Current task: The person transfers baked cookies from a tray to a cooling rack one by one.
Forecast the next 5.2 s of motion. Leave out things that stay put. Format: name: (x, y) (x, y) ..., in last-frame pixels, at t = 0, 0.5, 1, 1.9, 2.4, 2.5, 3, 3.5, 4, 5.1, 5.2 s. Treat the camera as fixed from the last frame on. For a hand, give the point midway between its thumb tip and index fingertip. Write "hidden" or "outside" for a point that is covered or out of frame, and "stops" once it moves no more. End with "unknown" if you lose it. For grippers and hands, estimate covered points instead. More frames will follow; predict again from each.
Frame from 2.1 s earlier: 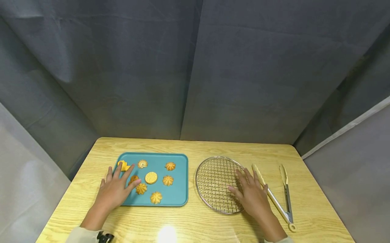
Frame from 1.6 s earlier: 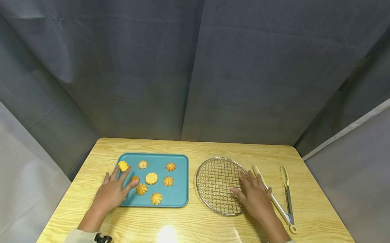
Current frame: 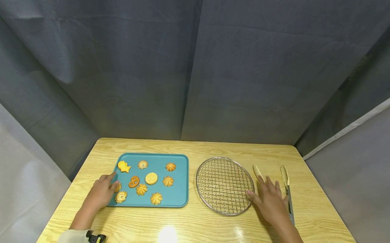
metal tongs with cream tips: (280, 196) (280, 196) (280, 196) (277, 194) (278, 195) (277, 195) (277, 194) (278, 193) (279, 192) (267, 189) (266, 189)
right hand: (257, 181) (264, 183) (271, 184) (282, 189) (283, 191) (283, 191) (283, 190) (286, 187) (287, 186) (269, 182) (269, 182)

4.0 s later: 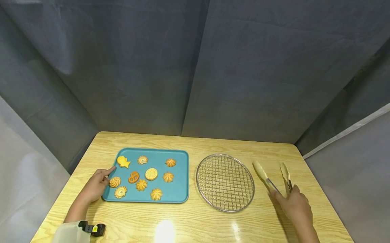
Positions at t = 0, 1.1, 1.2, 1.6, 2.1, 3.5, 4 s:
metal tongs with cream tips: (280, 190) (268, 187) (268, 187) (262, 187) (256, 188) (234, 186) (225, 186)
right hand: (287, 185) (270, 181) (269, 181) (264, 180) (257, 179) (237, 179) (229, 180)

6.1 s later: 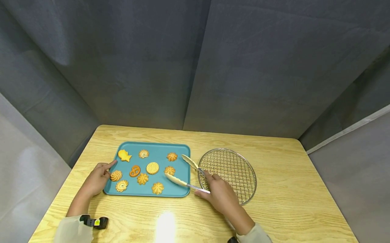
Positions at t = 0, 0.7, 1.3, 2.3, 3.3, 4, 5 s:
metal tongs with cream tips: (201, 183) (196, 183) (195, 183) (197, 182) (202, 181) (208, 180) (225, 178)
golden swirl cookie: (169, 171) (169, 171) (170, 170) (173, 168) (178, 165) (184, 162) (201, 158)
right hand: (205, 179) (200, 180) (199, 179) (201, 178) (205, 177) (211, 176) (226, 174)

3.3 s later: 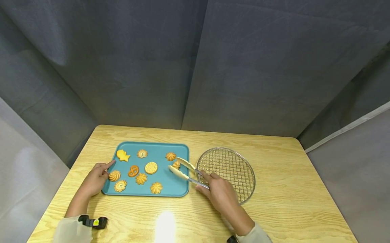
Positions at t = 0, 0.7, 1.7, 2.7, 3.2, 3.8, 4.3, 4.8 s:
metal tongs with cream tips: (200, 180) (207, 179) (224, 177) (239, 177) (236, 176) (233, 175) stops
golden swirl cookie: (176, 165) (182, 161) (199, 157) (216, 157) (214, 156) (212, 157) stops
right hand: (204, 177) (210, 175) (225, 173) (240, 174) (238, 173) (235, 172) stops

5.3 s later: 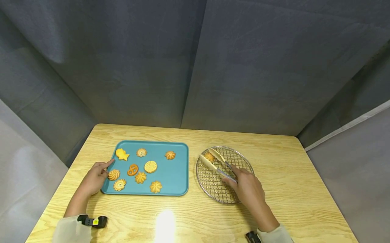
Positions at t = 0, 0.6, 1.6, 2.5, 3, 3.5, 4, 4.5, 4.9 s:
metal tongs with cream tips: (229, 174) (226, 173) (216, 173) (204, 172) (198, 170) (192, 168) (191, 166) (192, 168) (194, 170)
right hand: (231, 171) (228, 169) (217, 169) (207, 169) (201, 167) (197, 165) (196, 163) (197, 166) (198, 167)

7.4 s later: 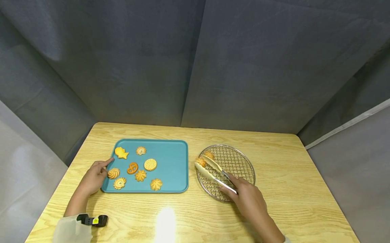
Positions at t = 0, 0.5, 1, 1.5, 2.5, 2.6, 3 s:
metal tongs with cream tips: (229, 184) (234, 187) (236, 188) (234, 188) (224, 188) (222, 188) (217, 188)
golden swirl cookie: (200, 163) (205, 166) (207, 169) stops
right hand: (229, 179) (235, 182) (236, 184) (235, 184) (224, 184) (223, 184) (219, 184)

